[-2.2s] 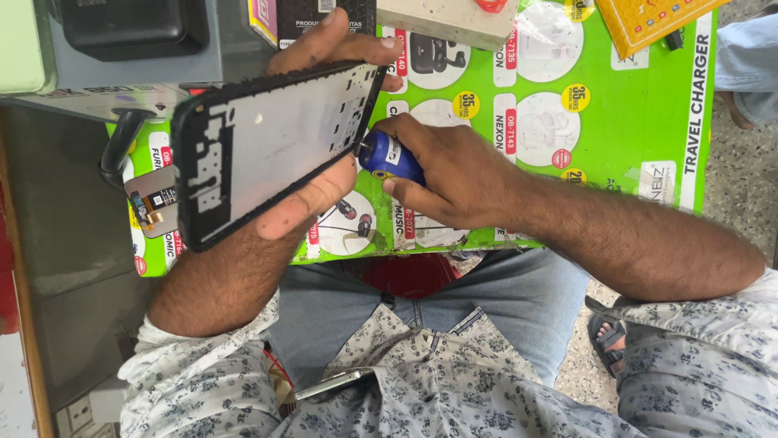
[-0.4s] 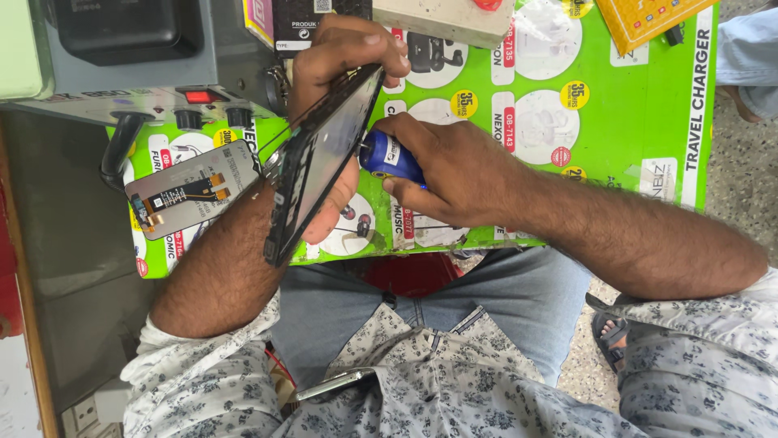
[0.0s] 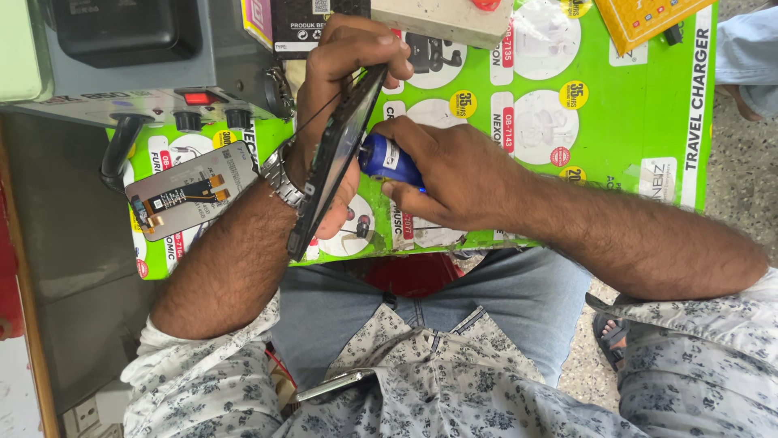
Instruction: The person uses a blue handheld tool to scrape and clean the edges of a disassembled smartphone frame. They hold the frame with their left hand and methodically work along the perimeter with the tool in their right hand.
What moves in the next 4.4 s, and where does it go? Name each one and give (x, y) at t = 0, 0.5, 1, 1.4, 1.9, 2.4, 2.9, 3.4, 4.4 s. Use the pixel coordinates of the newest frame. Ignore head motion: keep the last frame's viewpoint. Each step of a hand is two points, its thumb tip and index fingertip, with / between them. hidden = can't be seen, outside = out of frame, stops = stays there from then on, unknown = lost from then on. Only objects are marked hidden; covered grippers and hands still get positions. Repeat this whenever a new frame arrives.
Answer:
black smartphone frame: (337, 158) (343, 157) (341, 152) (337, 148) (336, 147) (341, 151) (342, 149) (340, 150) (389, 65)
blue handheld rotary tool: (395, 163) (395, 163) (395, 164) (395, 159) (394, 165) (395, 164) (393, 162) (392, 164) (522, 40)
left hand: (348, 185)/(388, 49) (333, 231)/(390, 53) (326, 225)/(398, 55) (318, 224)/(398, 58) (358, 139)/(395, 49) (328, 217)/(399, 62) (329, 219)/(398, 63) (356, 148)/(395, 46) (284, 76)/(425, 54)
right hand: (391, 190)/(385, 131) (391, 188)/(385, 131) (391, 191)/(383, 132) (391, 186)/(385, 126) (391, 191)/(383, 130) (391, 190)/(384, 129) (390, 190)/(384, 129) (389, 192)/(384, 128) (454, 52)/(502, 7)

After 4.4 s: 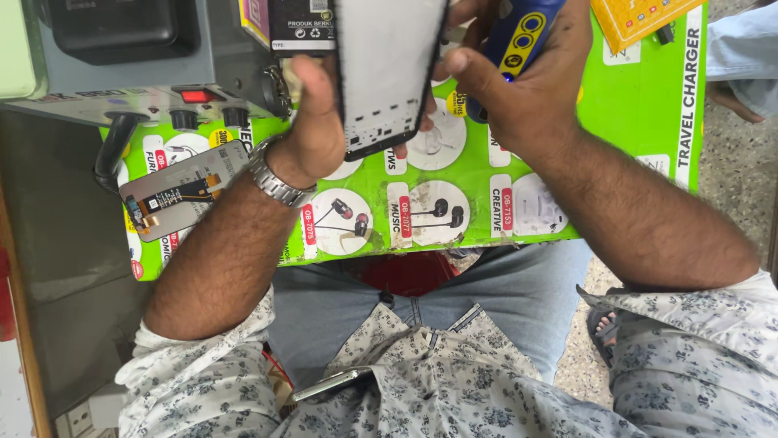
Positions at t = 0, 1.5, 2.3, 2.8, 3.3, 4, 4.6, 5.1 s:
black smartphone frame: (387, 67) (311, 34) (315, 41) (316, 41) (330, 43) (326, 36) (342, 36) (347, 35)
blue handheld rotary tool: (517, 43) (422, 92) (414, 105) (418, 95) (415, 102) (419, 94) (417, 97) (413, 101)
left hand: (284, 77)/(422, 57) (339, 59)/(368, 27) (365, 86)/(377, 23) (367, 89)/(373, 31) (372, 90)/(377, 48) (369, 87)/(376, 46) (359, 77)/(360, 64) (351, 55)/(362, 52)
right hand: (451, 54)/(496, 10) (422, 116)/(420, 59) (406, 125)/(394, 81) (411, 112)/(397, 69) (410, 115)/(394, 79) (411, 108)/(394, 81) (408, 111)/(396, 86) (404, 119)/(396, 95)

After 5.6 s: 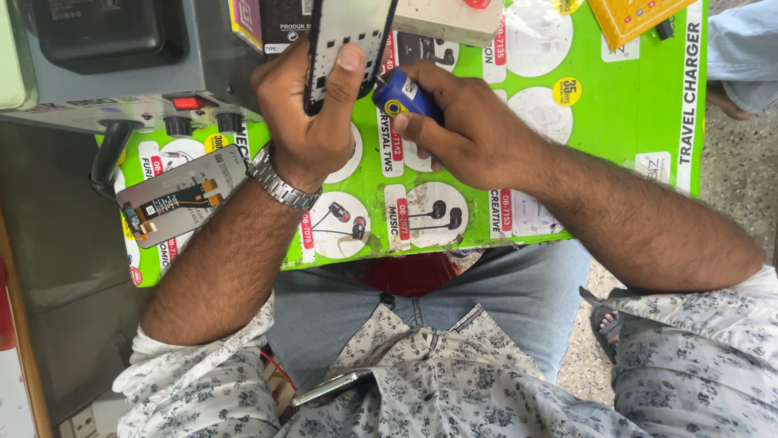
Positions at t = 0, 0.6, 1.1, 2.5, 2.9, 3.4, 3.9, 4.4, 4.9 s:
black smartphone frame: (350, 34) (358, 32) (362, 33) (365, 36) (367, 39) stops
blue handheld rotary tool: (408, 101) (409, 100) (409, 98) (409, 108) (409, 106) (427, 76) (435, 65) (424, 82) (444, 50)
left hand: (351, 51)/(357, 63) (359, 44)/(354, 68) (366, 49)/(355, 70) (362, 56)/(355, 67) (362, 62)/(352, 76) (358, 62)/(352, 74) (359, 67)/(354, 71) (361, 69)/(348, 77) (361, 71)/(350, 77)
right hand: (399, 120)/(392, 91) (401, 120)/(392, 92) (402, 119)/(393, 88) (398, 129)/(393, 91) (400, 128)/(393, 96) (416, 102)/(408, 64) (421, 93)/(415, 51) (420, 94)/(412, 52) (430, 80)/(423, 40)

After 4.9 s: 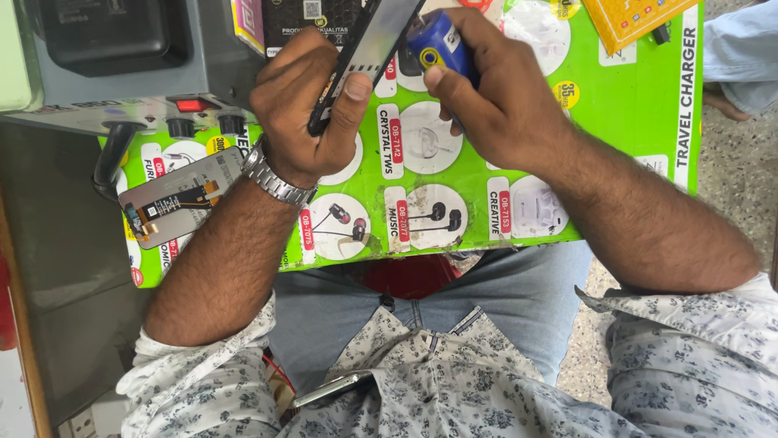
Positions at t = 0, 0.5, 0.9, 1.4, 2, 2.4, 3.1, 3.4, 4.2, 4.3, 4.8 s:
blue handheld rotary tool: (442, 51) (442, 51) (437, 61) (438, 60) (428, 75) (427, 76) (427, 77) (413, 106) (426, 82) (417, 98) (445, 50)
right hand: (429, 80)/(422, 41) (429, 77)/(423, 39) (425, 82)/(420, 41) (426, 87)/(419, 39) (419, 93)/(410, 45) (421, 96)/(414, 53) (417, 109)/(414, 60) (402, 130)/(398, 81) (414, 115)/(412, 61) (408, 117)/(407, 62) (433, 76)/(433, 30)

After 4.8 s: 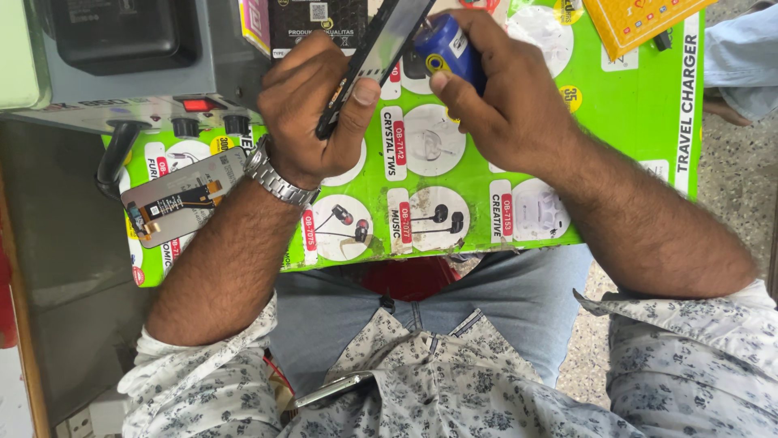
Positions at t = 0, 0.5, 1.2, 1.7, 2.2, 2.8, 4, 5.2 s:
black smartphone frame: (381, 46) (383, 45) (382, 45) (384, 42) (382, 45) (382, 42) (417, 50) (349, 49)
blue handheld rotary tool: (449, 55) (444, 65) (457, 43) (449, 55) (442, 64) (438, 74) (542, 34) (535, 43)
left hand: (372, 76)/(356, 87) (372, 78)/(358, 91) (371, 81)/(358, 97) (374, 77)/(356, 95) (372, 80)/(355, 96) (369, 76)/(357, 85) (365, 91)/(352, 106) (365, 74)/(354, 30)
right hand: (436, 80)/(436, 35) (436, 80)/(439, 33) (444, 63)/(448, 18) (439, 75)/(442, 26) (431, 87)/(433, 39) (427, 99)/(429, 41) outside (524, 17)/outside

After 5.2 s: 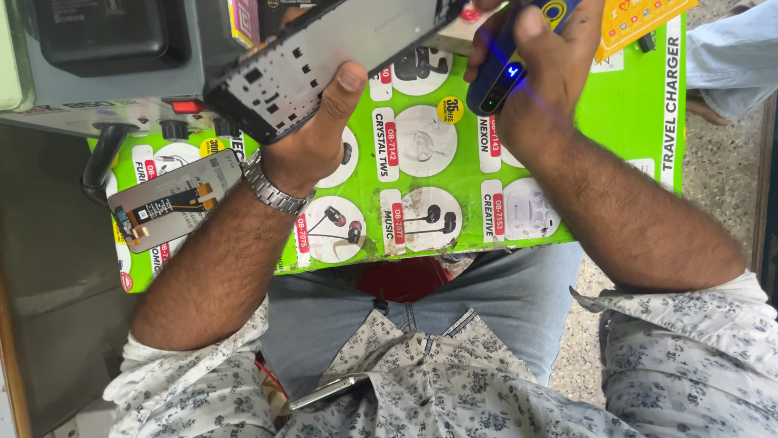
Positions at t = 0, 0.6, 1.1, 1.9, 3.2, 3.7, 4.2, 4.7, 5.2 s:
black smartphone frame: (340, 51) (363, 74) (371, 86) (351, 82) (355, 87) (356, 87) (345, 83) (353, 81) (342, 78)
blue handheld rotary tool: (523, 46) (418, 106) (420, 103) (428, 91) (429, 89) (430, 90) (432, 88) (435, 84) (439, 80)
left hand: (356, 76)/(345, 32) (380, 93)/(373, 44) (385, 111)/(380, 55) (372, 109)/(366, 47) (376, 114)/(373, 55) (376, 115)/(373, 60) (370, 100)/(365, 45) (372, 112)/(367, 53) (360, 106)/(350, 50)
right hand: (512, 20)/outside (413, 128)/(394, 75) (415, 123)/(399, 76) (424, 109)/(409, 58) (424, 107)/(411, 60) (425, 110)/(411, 59) (429, 105)/(417, 58) (427, 100)/(418, 60) (435, 93)/(423, 50)

